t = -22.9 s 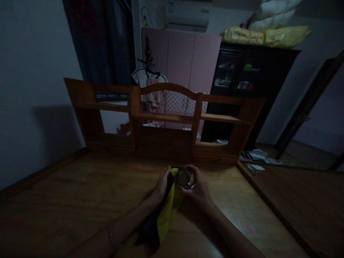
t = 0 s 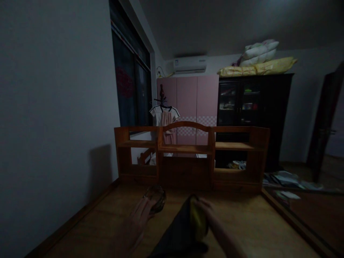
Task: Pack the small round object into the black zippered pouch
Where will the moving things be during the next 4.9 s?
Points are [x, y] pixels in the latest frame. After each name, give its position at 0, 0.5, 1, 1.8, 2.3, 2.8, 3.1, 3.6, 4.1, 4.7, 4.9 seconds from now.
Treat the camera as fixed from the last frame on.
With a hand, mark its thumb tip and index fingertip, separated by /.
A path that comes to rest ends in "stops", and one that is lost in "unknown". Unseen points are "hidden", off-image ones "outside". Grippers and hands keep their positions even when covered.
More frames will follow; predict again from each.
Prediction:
small round glass dish: [155, 199] [207, 203] [201, 202] hidden hidden [204, 216] [204, 216] [207, 220] [205, 214] stops
yellow and dark gray cloth: [185, 229] [247, 213] [242, 217] [235, 223] [226, 218] [221, 217] [220, 217] [220, 212] [219, 209] [225, 223] [224, 221]
left hand: [147, 214]/[155, 202] [199, 213]/[209, 205] [202, 213]/[207, 208] [211, 222]/[217, 210] [208, 207]/[206, 207] [209, 211]/[206, 214] [208, 210]/[205, 214] [207, 210]/[205, 216] [204, 206]/[203, 212] [205, 208]/[200, 208] [205, 208]/[200, 207]
right hand: [195, 203]/[193, 203] [233, 182]/[231, 187] unknown

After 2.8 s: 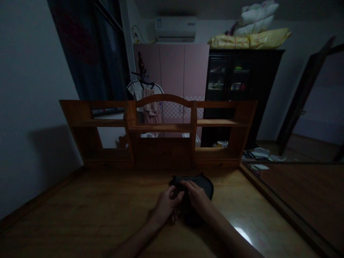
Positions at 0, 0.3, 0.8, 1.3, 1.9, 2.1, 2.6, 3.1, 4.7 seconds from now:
yellow and dark gray cloth: [196, 196] [195, 196] [196, 190] [196, 188] [201, 200] [200, 198] [202, 201] stops
left hand: [183, 192]/[181, 194] [182, 191]/[180, 195] [182, 190]/[181, 196] [178, 186]/[179, 191] [180, 189]/[177, 188] [180, 188]/[177, 187] [182, 193]/[180, 189] [181, 196]/[181, 186] [183, 194]/[183, 191]
right hand: [190, 191]/[179, 181] [190, 192]/[181, 182] [189, 192]/[189, 192] [190, 190]/[187, 188] [190, 190]/[190, 192] [191, 192]/[185, 184] [191, 190]/[191, 190] [190, 191]/[183, 182] [191, 190]/[190, 188]

